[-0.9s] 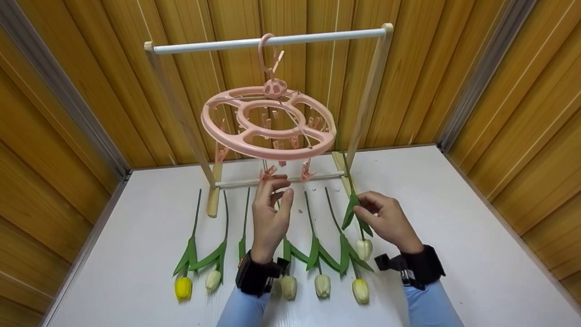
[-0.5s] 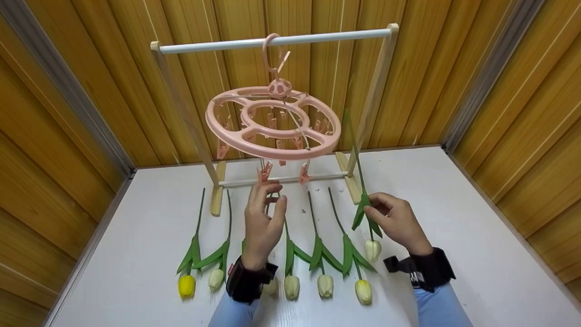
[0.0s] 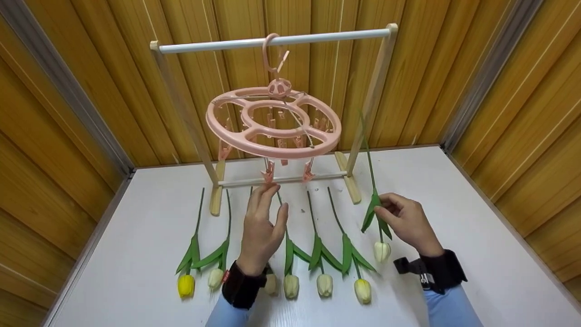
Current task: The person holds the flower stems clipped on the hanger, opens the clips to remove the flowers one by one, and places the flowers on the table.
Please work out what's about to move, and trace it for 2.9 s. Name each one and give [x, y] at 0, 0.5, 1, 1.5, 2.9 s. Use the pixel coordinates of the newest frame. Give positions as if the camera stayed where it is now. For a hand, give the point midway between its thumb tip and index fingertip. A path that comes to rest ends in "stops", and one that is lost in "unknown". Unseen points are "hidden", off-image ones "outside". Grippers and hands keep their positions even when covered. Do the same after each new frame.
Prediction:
white tulip with green stem and leaves: [376, 209] [382, 216] [383, 225] [383, 228] [383, 242]
left hand: [288, 198] [291, 204] [295, 206] [299, 210] [298, 212]
right hand: [380, 209] [385, 218] [387, 228] [387, 229] [390, 243]

